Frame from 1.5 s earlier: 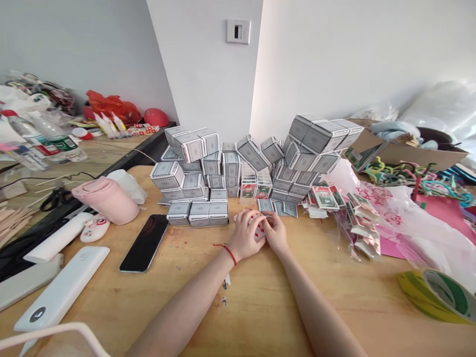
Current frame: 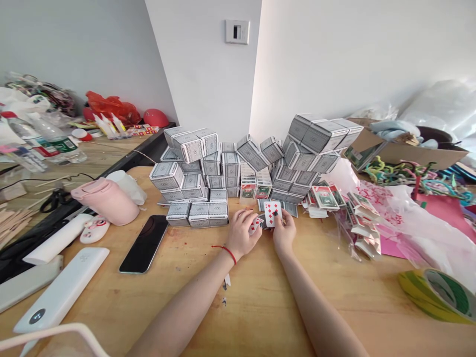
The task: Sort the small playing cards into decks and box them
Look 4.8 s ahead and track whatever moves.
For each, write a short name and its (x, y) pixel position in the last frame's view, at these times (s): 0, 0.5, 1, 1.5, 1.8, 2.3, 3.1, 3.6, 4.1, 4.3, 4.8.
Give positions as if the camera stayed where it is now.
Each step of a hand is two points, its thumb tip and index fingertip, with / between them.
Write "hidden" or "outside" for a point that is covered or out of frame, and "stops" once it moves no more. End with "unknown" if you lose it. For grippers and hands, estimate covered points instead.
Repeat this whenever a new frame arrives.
red diamond playing cards: (272, 213) (262, 229) (261, 227) (258, 222) (256, 224) (257, 223) (259, 221) (256, 218) stops
left hand: (259, 228)/(260, 216) (266, 236)/(268, 220) (266, 234)/(261, 210) (252, 219)/(250, 212) (250, 219)/(249, 214) (254, 219)/(250, 223) (252, 220)/(254, 216) (248, 216)/(248, 212) stops
right hand: (277, 215)/(279, 210) (267, 217)/(265, 219) (263, 219)/(261, 220) (265, 218)/(262, 219) (262, 219)/(261, 224) (266, 216)/(266, 222) (268, 216)/(268, 215) (265, 215)/(263, 222) stops

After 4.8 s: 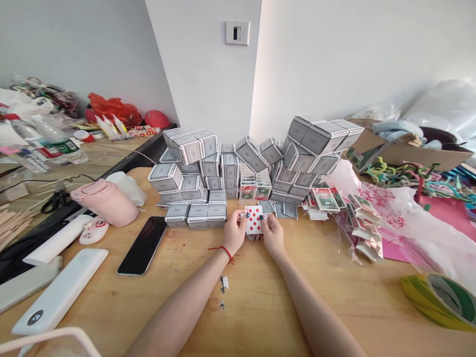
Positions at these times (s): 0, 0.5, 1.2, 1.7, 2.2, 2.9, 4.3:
left hand: (246, 217)/(247, 215) (245, 218)/(244, 210) (245, 217)/(243, 205) (243, 216)/(243, 210) (245, 217)/(246, 223) (244, 219)/(248, 215) (250, 221)/(254, 221)

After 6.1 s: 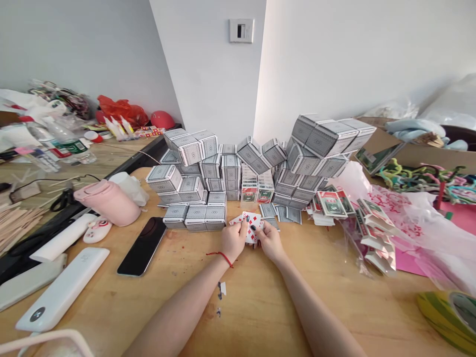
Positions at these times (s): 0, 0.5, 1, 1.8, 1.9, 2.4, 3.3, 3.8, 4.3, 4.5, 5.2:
red diamond playing cards: (251, 227) (257, 220) (256, 221) (253, 219) (253, 219) (255, 223) (250, 218) (250, 218) (251, 217) (252, 218) (255, 225)
left hand: (246, 222)/(244, 237) (249, 224)/(244, 239) (247, 223)/(249, 231) (244, 223)/(248, 217) (245, 223)/(248, 218) (247, 225)/(251, 223) (241, 221)/(244, 222) (242, 222)/(245, 223) (243, 222)/(245, 221) (244, 223)/(245, 223) (251, 230)/(251, 233)
right hand: (253, 226)/(255, 231) (258, 221)/(259, 227) (257, 222)/(258, 227) (256, 225)/(250, 221) (256, 224)/(250, 221) (262, 221)/(256, 221) (255, 225)/(254, 226) (253, 227)/(250, 224) (255, 227)/(250, 224) (254, 227)/(251, 224) (255, 225)/(253, 229)

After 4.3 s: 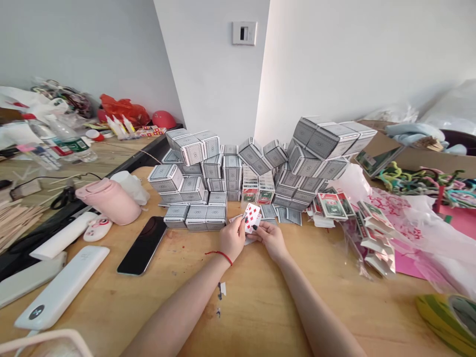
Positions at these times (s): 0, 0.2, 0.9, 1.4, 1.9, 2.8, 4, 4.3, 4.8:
left hand: (244, 223)/(245, 221) (245, 224)/(246, 223) (252, 231)/(251, 234) (253, 232)/(252, 236) (245, 223)/(245, 231) (250, 225)/(249, 233) (245, 218)/(249, 217) (246, 220)/(247, 212) (246, 223)/(246, 210)
right hand: (255, 227)/(251, 224) (255, 228)/(251, 225) (256, 226)/(253, 230) (257, 225)/(255, 232) (264, 222)/(260, 226) (254, 228)/(259, 232) (258, 224)/(256, 226) (258, 225)/(259, 213) (261, 225)/(258, 215)

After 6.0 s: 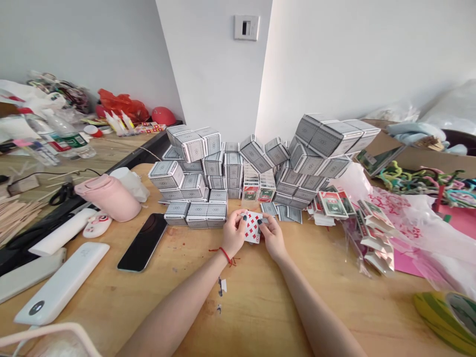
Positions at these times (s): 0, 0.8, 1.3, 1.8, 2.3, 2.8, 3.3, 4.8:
red diamond playing cards: (252, 227) (252, 229) (251, 232) (250, 235) (252, 237) (251, 235) (250, 233) (252, 224)
left hand: (246, 220)/(247, 213) (246, 222)/(250, 221) (244, 223)/(249, 221) (244, 222)/(248, 224) (247, 226)/(251, 230) (248, 225)/(252, 223) (251, 223)/(250, 226) (245, 218)/(247, 223)
right hand: (260, 223)/(258, 218) (260, 223)/(258, 219) (259, 224)/(257, 223) (259, 226)/(257, 226) (259, 223)/(258, 230) (258, 224)/(259, 231) (258, 223)/(259, 230) (260, 222)/(259, 226)

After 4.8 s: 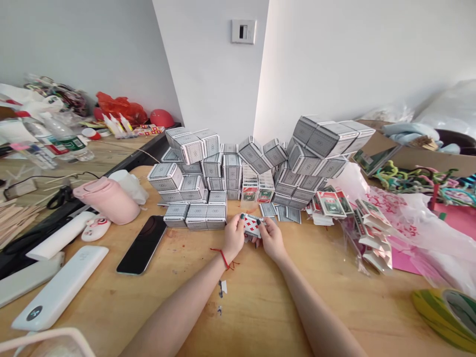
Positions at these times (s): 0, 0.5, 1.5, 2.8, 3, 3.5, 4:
left hand: (244, 219)/(247, 224) (245, 221)/(246, 229) (246, 218)/(248, 228) (252, 224)/(252, 225) stops

